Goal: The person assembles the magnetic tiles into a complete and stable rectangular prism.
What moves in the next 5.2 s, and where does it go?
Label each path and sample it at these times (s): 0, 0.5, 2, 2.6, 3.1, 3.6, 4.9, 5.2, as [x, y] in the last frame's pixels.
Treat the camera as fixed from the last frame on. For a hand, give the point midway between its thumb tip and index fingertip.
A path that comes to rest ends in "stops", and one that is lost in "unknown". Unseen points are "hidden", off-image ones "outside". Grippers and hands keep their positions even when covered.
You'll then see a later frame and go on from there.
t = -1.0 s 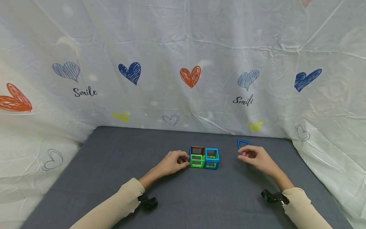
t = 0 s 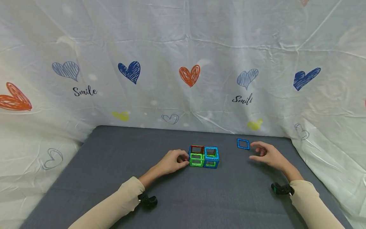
blue square magnetic tile: [243, 144] [243, 144] [245, 145] [247, 147] [246, 148] [239, 150] [216, 145] [210, 146]
right hand: [249, 152] [245, 148] [246, 150] [248, 152] [248, 153] [240, 155] [217, 152] [211, 153]

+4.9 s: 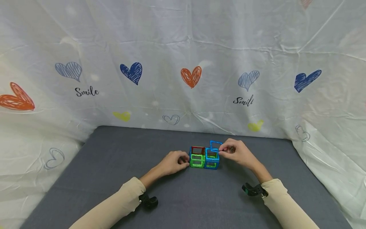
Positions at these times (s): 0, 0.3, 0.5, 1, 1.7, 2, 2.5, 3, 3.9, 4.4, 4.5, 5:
blue square magnetic tile: [217, 146] [211, 147] [207, 148] [199, 150] stops
left hand: [188, 164] [188, 163] [188, 164] [188, 164] [187, 162] [187, 155] [191, 152] stops
right hand: [218, 153] [212, 154] [208, 154] [200, 156] [207, 151] [218, 152] [218, 152] [215, 152] stops

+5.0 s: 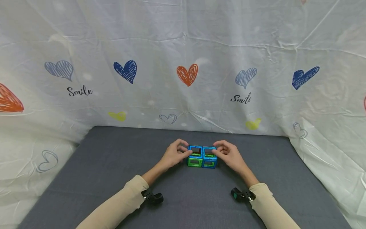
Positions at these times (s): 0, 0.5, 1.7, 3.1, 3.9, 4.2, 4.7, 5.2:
right hand: [212, 150] [211, 153] [207, 156] [206, 158] [207, 158] [207, 158] [215, 148] [213, 151]

